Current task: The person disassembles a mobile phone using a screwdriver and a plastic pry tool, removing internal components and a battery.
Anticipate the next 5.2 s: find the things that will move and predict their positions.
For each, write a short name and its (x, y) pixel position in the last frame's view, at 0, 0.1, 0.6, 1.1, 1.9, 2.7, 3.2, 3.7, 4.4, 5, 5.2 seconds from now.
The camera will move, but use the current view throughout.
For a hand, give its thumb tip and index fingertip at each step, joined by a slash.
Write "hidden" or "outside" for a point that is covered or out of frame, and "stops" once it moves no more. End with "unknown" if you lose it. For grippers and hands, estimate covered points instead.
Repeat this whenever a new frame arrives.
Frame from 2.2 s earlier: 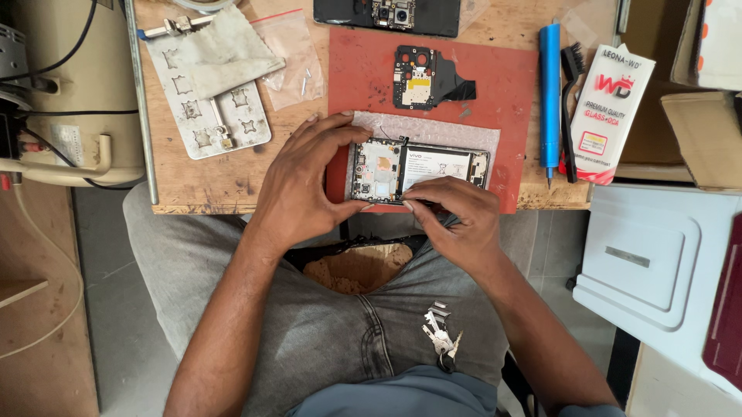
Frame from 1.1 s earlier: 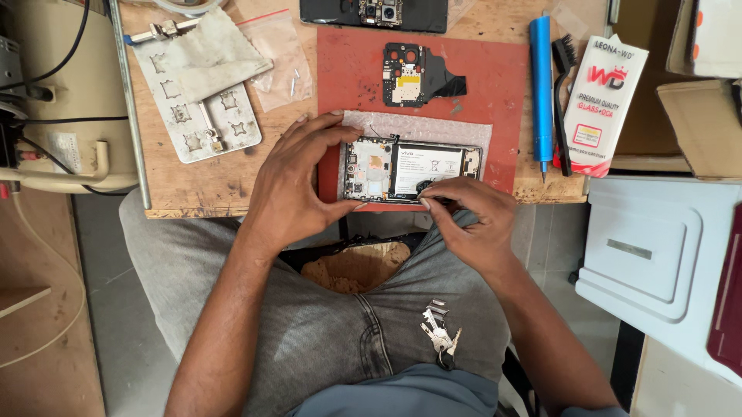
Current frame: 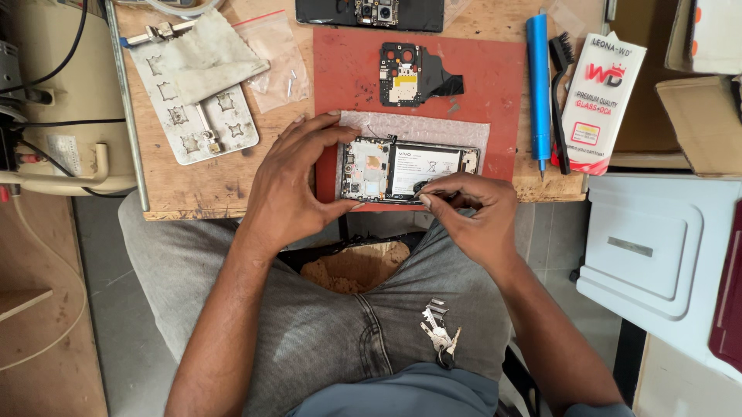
right hand: (426, 195)/(426, 187) (426, 197)/(426, 189) (419, 203)/(420, 197) (405, 205)/(405, 199) (392, 209)/(391, 203) (394, 186)/(390, 182) (411, 196)/(409, 190) (406, 199)/(405, 191) (404, 195)/(401, 190) (407, 183)/(406, 176) (435, 199)/(428, 180)

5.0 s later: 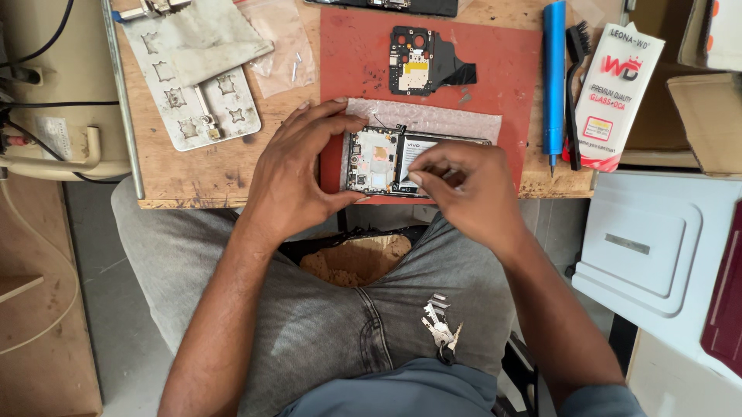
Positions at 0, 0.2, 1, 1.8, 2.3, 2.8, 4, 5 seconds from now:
right hand: (413, 175)/(413, 167) (442, 191)/(435, 172) (416, 197)/(421, 195) (418, 197)/(422, 197) (418, 198)/(422, 191) (421, 194)/(421, 190) (415, 201)/(422, 195) (454, 166)/(456, 155)

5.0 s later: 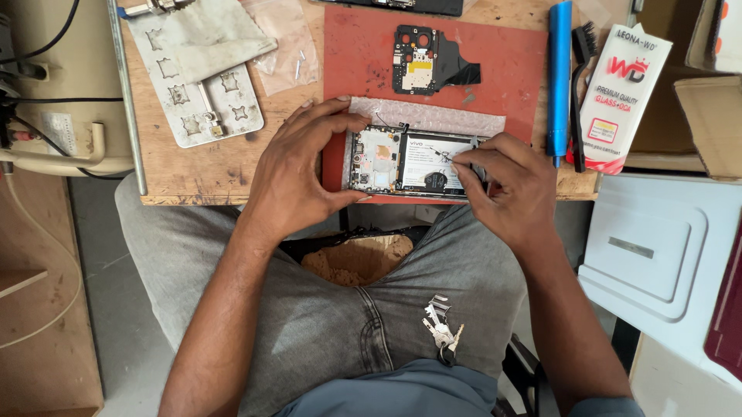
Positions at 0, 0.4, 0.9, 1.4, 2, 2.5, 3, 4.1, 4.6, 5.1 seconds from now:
small metal scalpel blade: (474, 144) (473, 143) (484, 136) (434, 168) hidden hidden hidden hidden hidden hidden
right hand: (456, 167)/(458, 156) (457, 166)/(460, 157) (473, 158)/(467, 140) (422, 200)/(422, 187) (418, 185)/(421, 179) (440, 186)/(434, 170) (447, 193)/(449, 185) (428, 180)/(427, 175) stops

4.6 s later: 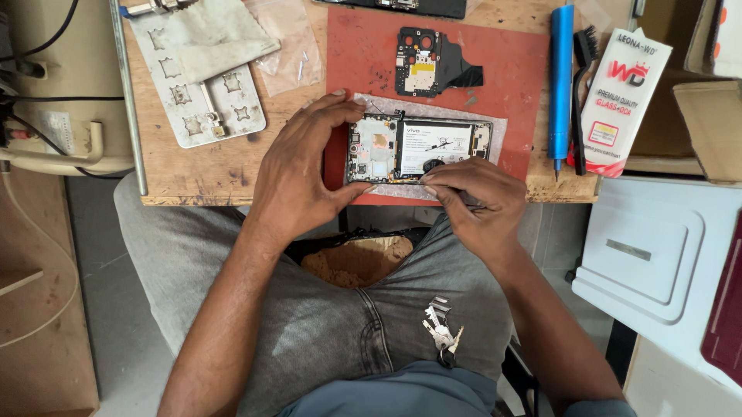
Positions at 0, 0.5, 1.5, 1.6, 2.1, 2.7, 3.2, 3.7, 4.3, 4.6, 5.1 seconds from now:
right hand: (430, 183)/(430, 178) (432, 178)/(427, 174) (436, 182)/(429, 183) (435, 183)/(428, 182) (442, 186)/(425, 183) (449, 188)/(428, 186) (434, 185)/(431, 186) (423, 188)/(424, 185) (420, 173)/(417, 169) (424, 186)/(422, 180) (426, 187)/(419, 188)

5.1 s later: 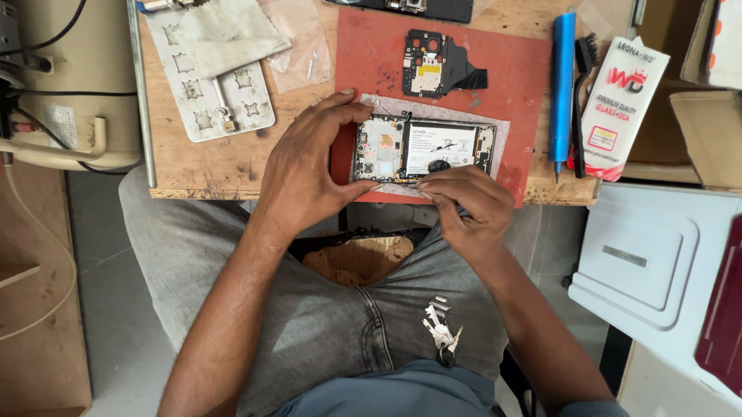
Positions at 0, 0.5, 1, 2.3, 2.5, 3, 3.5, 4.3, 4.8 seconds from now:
opened phone frame with white battery: (423, 151) (424, 151) (425, 151) (434, 155) (435, 153) (435, 152) (450, 162) stops
clear zip bag with small parts: (300, 46) (300, 46) (300, 46) (300, 46) (300, 46) (300, 46) (300, 46) (344, 45) (393, 92)
small dark retainer strip: hidden hidden (430, 191) (499, 108) (496, 89) (510, 84) stops
left hand: (375, 187)/(363, 114) (376, 189)/(364, 116) (374, 188)/(364, 117) (374, 188)/(368, 119) (373, 188)/(368, 119) (372, 187)/(367, 116) (344, 133)/(327, 85) (284, 52)/(281, 48) (312, 99)/(299, 92)
right hand: (430, 187)/(423, 188) (421, 188)/(422, 185) (435, 189)/(441, 173) (501, 118)/(510, 105) (502, 98)/(507, 89) (534, 94)/(531, 83) (524, 110)/(530, 99) (487, 112)/(477, 92) (431, 126)/(431, 119)

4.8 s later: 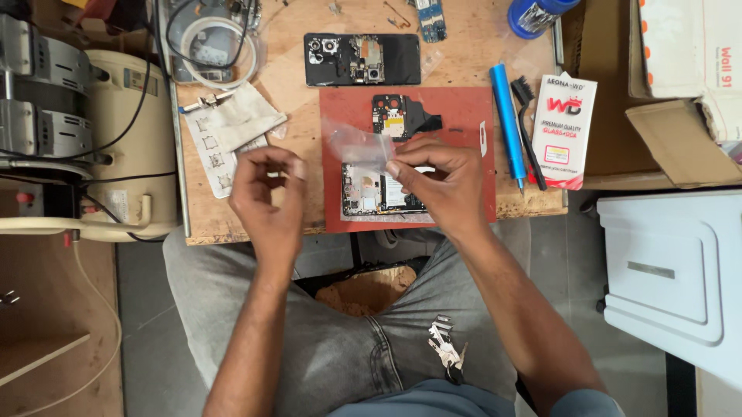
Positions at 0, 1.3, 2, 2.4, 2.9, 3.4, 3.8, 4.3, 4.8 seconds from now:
clear zip bag with small parts: (359, 148) (319, 145) (343, 117) (333, 126) (336, 128) (299, 125) (288, 121) (300, 125) (300, 125)
left hand: (298, 161)/(288, 157) (358, 177)/(345, 183) (307, 105)/(305, 115) (319, 118)/(320, 118) (328, 122)/(330, 125) (293, 108)/(291, 115) (290, 120)/(260, 90) (287, 119)/(269, 91) (302, 132)/(298, 114)
right hand: (392, 168)/(392, 164) (349, 169)/(334, 158) (366, 147)/(353, 123) (365, 150)/(355, 134) (359, 151)/(361, 132) (420, 129)/(408, 125) (424, 173)/(425, 171) (427, 187)/(412, 174) (458, 179)/(438, 172)

